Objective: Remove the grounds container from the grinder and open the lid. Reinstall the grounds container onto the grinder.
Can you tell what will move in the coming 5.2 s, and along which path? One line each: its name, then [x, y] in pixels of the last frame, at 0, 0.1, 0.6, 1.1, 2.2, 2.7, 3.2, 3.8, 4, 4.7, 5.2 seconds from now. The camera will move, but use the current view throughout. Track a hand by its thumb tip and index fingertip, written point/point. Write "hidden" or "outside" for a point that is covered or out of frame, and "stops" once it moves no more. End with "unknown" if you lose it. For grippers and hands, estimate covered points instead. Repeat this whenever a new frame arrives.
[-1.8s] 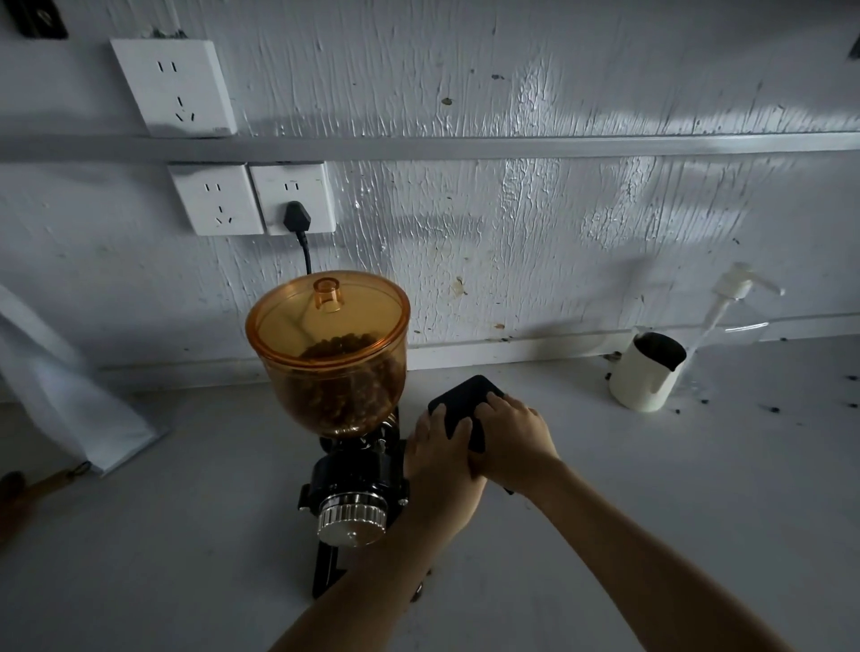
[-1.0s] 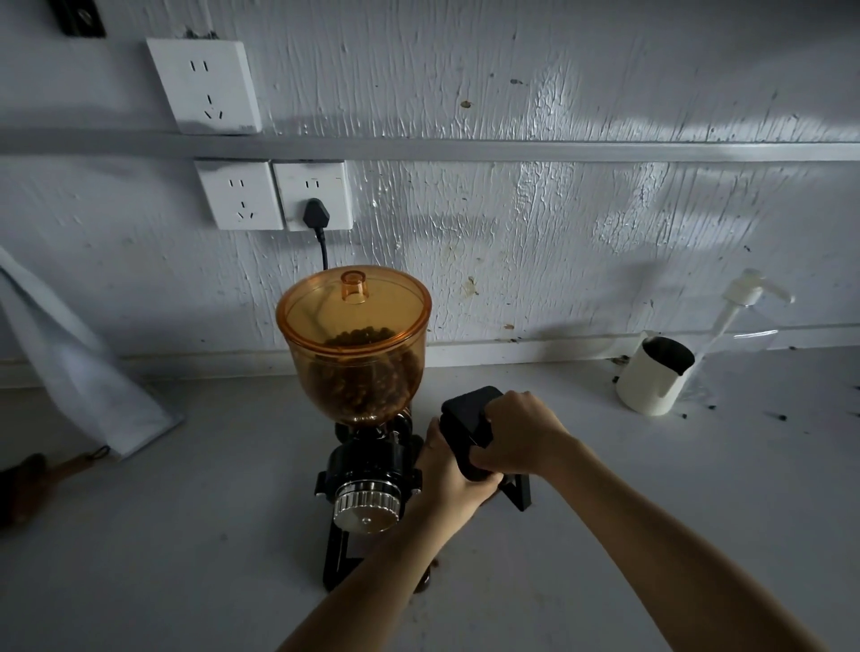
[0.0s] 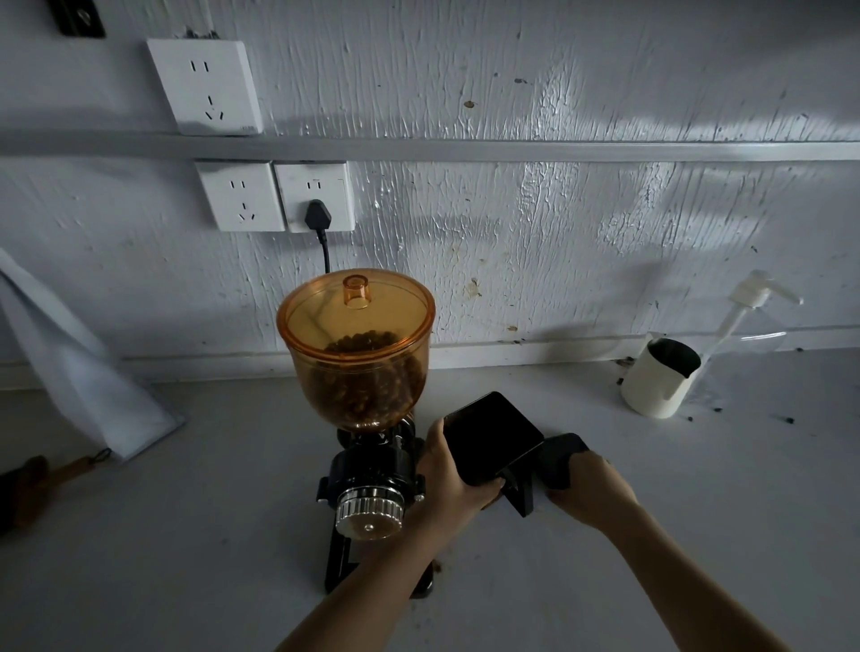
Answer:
black grounds container with handle: [492, 449] [492, 450] [485, 466] [457, 543] [380, 552] stops
flat black container lid: [560, 461] [558, 462] [561, 509] stops
left hand: [505, 475]/[449, 412] [505, 476]/[448, 412] [488, 489]/[456, 452] [422, 567]/[424, 522] [366, 587]/[350, 464] stops
right hand: [555, 487]/[570, 490] [552, 490]/[570, 496] [522, 471]/[523, 460] [450, 529]/[475, 475] [426, 376]/[426, 404] [393, 376]/[376, 403] [404, 367]/[380, 403] [406, 377]/[386, 400] [402, 380]/[383, 398] [402, 382]/[383, 397] [408, 383]/[388, 412]

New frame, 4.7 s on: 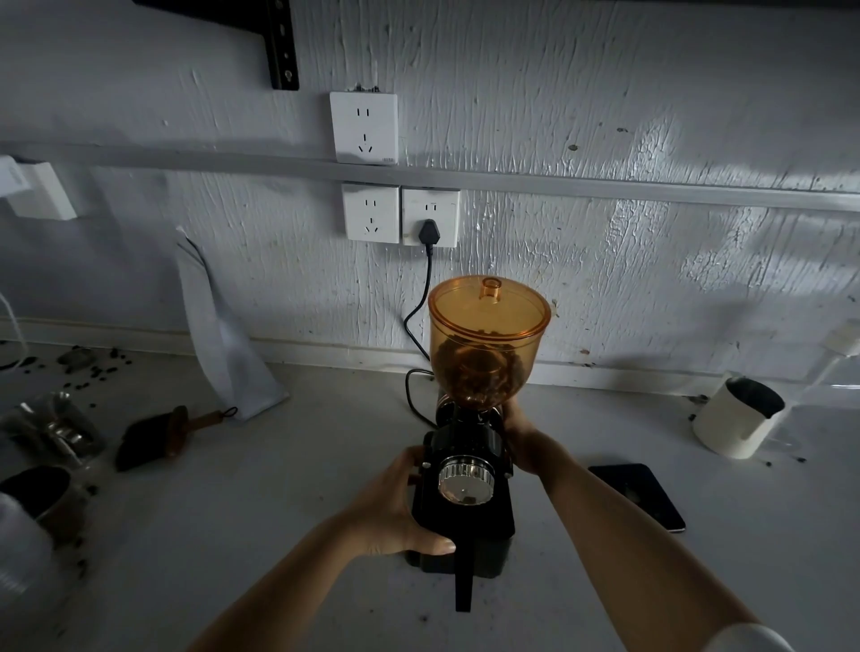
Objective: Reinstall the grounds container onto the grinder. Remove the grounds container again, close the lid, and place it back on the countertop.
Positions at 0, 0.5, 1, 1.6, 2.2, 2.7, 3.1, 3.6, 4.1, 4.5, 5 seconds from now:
black grounds container with handle: [464, 523] [463, 522] [462, 522] [462, 523] [466, 525] [492, 552] [546, 557] [563, 544] stops
flat black container lid: [638, 497] [638, 497] [638, 497] [638, 497] [638, 497] [638, 497] [638, 497] [638, 497] [641, 495] [634, 514] [623, 483]
left hand: [453, 543]/[440, 450] [454, 542]/[439, 449] [456, 544]/[443, 449] [460, 543]/[440, 448] [453, 562]/[440, 461] [477, 573]/[461, 504] [534, 587]/[510, 504] [552, 593]/[545, 494] [547, 592]/[543, 495] [546, 595]/[541, 495] [550, 605]/[518, 485]
right hand: [488, 381]/[470, 393] [495, 382]/[473, 406] [535, 410]/[498, 419] [545, 427]/[479, 434] [473, 548]/[495, 469] [505, 568]/[515, 509] [562, 577]/[574, 519] [592, 606]/[595, 542] [602, 521]/[630, 484] [606, 548]/[632, 525] [614, 526]/[624, 493]

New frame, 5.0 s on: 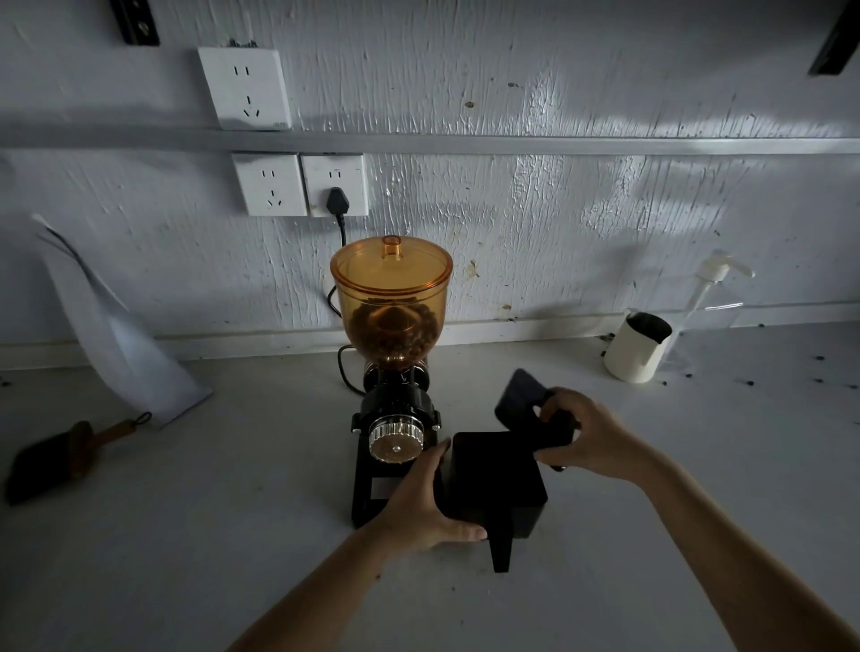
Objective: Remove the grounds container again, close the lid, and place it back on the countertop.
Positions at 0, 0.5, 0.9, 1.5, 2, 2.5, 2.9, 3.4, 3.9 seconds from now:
black grounds container with handle: [494, 485] [494, 498] [498, 497] [498, 497] [498, 497] [498, 497] [495, 495] [482, 447] [479, 436]
flat black container lid: [535, 414] [492, 462] [494, 465] [497, 465] [498, 465] [500, 468] [493, 467] [484, 422] [480, 411]
left hand: [487, 536]/[452, 438] [479, 491]/[481, 448] [473, 481]/[454, 423] [473, 483]/[459, 426] [477, 485]/[462, 427] [479, 489]/[464, 431] [482, 510]/[476, 460] [462, 455]/[468, 421] [461, 442]/[463, 406]
right hand: [537, 456]/[543, 426] [515, 504]/[497, 468] [516, 509]/[500, 468] [522, 497]/[512, 418] [528, 500]/[508, 425] [524, 500]/[507, 426] [521, 496]/[498, 479] [504, 457]/[491, 452] [489, 458]/[485, 428]

